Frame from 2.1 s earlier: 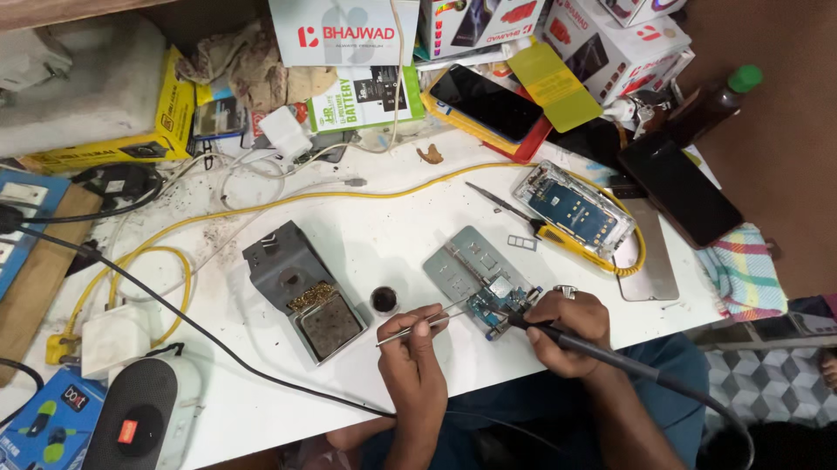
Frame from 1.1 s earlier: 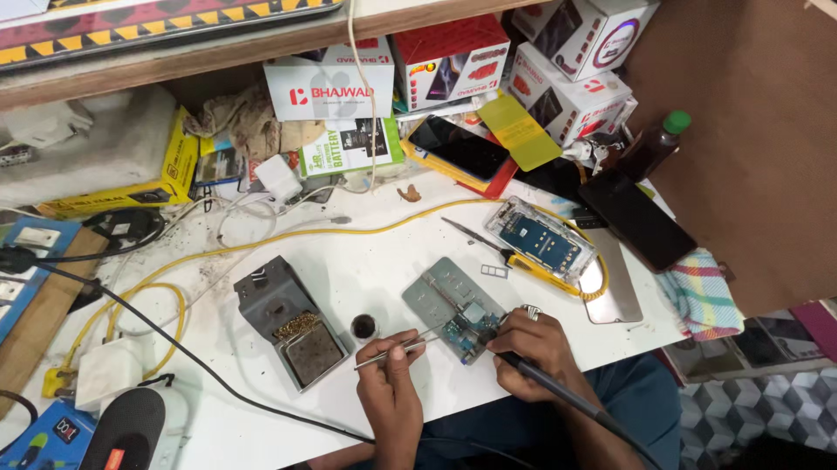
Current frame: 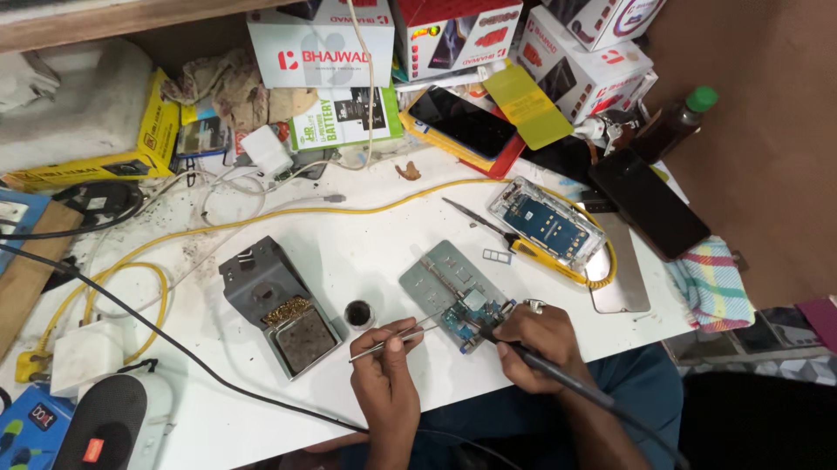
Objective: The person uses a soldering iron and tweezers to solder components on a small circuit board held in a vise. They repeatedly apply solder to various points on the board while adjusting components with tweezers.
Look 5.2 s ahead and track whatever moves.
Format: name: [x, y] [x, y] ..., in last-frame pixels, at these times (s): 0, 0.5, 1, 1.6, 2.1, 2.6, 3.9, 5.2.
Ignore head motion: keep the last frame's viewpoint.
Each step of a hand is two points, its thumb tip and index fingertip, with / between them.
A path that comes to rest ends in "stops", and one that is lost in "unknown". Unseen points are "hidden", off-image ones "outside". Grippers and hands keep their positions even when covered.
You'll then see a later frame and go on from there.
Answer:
black and grey soldering iron: [565, 379] [554, 391] [551, 394] stops
right hand: [506, 349]/[507, 337] [509, 357]/[490, 339] [499, 363]/[482, 347] [496, 359]/[477, 347] [503, 360]/[488, 343] [506, 370]/[490, 345] stops

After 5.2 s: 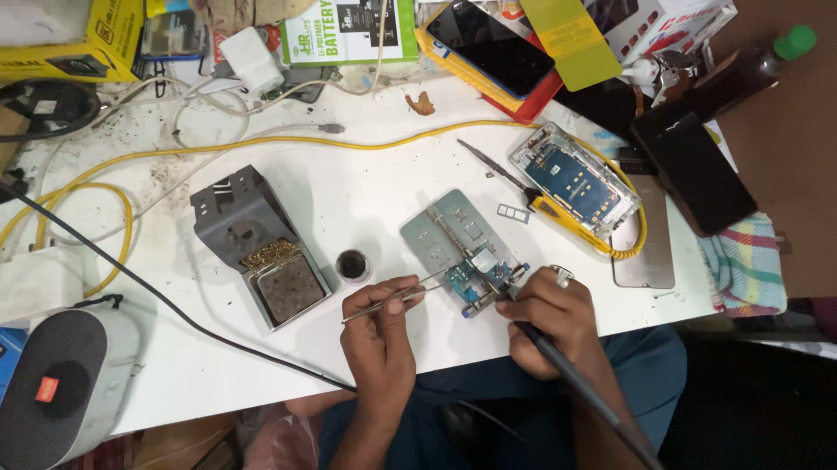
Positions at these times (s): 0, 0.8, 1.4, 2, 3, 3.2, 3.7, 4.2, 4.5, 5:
black and grey soldering iron: [566, 368] [569, 373] [594, 364] [589, 301] [604, 301] [590, 313] [578, 353] [568, 360] [565, 361] [571, 371]
right hand: [518, 331]/[507, 306] [515, 331]/[505, 309] [527, 314]/[522, 288] [541, 270]/[557, 253] [552, 274]/[561, 256] [539, 295]/[554, 274] [521, 314]/[545, 309] [517, 316]/[534, 308] [522, 320]/[530, 309] [521, 326]/[534, 316]

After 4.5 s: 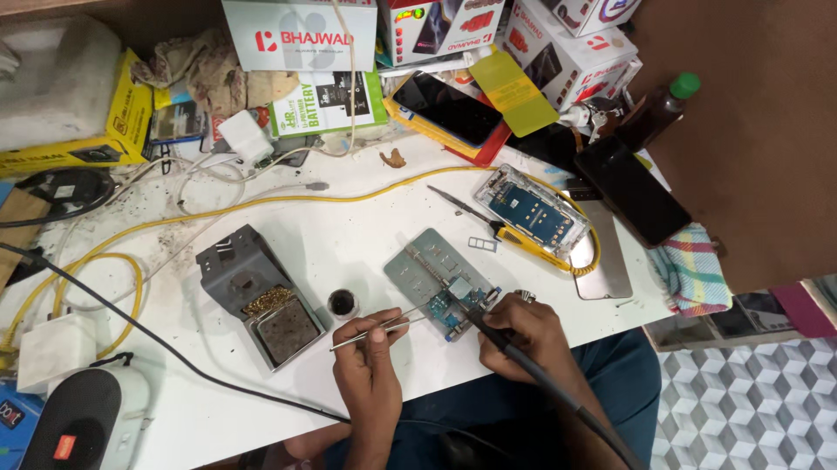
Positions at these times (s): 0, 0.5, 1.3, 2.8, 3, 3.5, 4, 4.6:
right hand: [492, 336]/[496, 324] [491, 340]/[500, 329] [490, 355]/[486, 339] [482, 343]/[486, 336] stops

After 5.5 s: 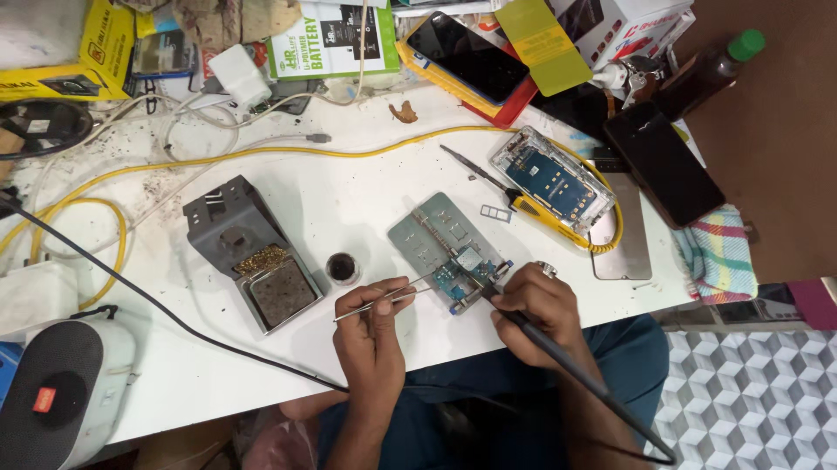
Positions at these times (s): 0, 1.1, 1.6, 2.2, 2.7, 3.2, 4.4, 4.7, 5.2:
black and grey soldering iron: [553, 351] [553, 351] [551, 345] [557, 347] [580, 340] [565, 348] [547, 365] [549, 357] [547, 358]
right hand: [499, 315]/[503, 303] [500, 318]/[500, 302] [496, 313]/[499, 299] [497, 313]/[501, 300] [514, 305]/[524, 295] [503, 306]/[519, 302] [495, 323]/[499, 309] [498, 318]/[501, 306] [493, 317]/[497, 302]

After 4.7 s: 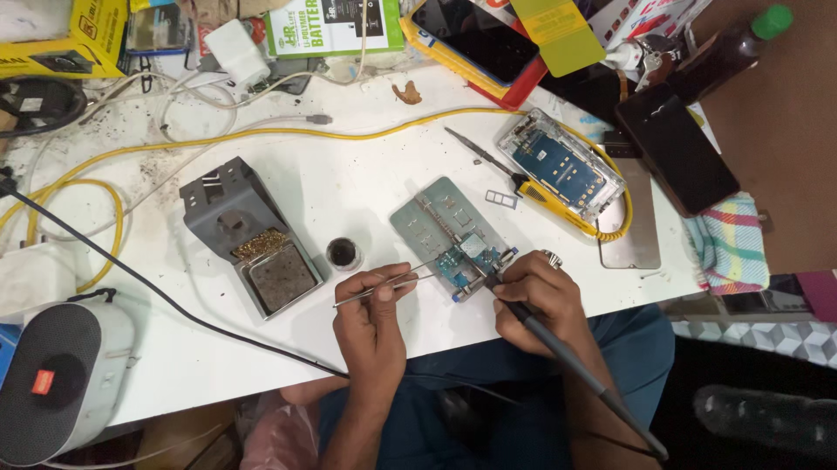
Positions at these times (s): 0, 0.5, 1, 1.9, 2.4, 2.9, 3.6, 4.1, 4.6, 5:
black and grey soldering iron: [553, 343] [551, 345] [548, 342] [547, 342] [550, 344] [607, 292] [582, 323] [569, 329] stops
right hand: [501, 304]/[505, 291] [496, 302]/[501, 287] [493, 299]/[497, 283] [490, 298]/[496, 285] [496, 304]/[502, 287] [559, 271]/[583, 253] [513, 295]/[537, 295] [500, 293]/[519, 292] stops

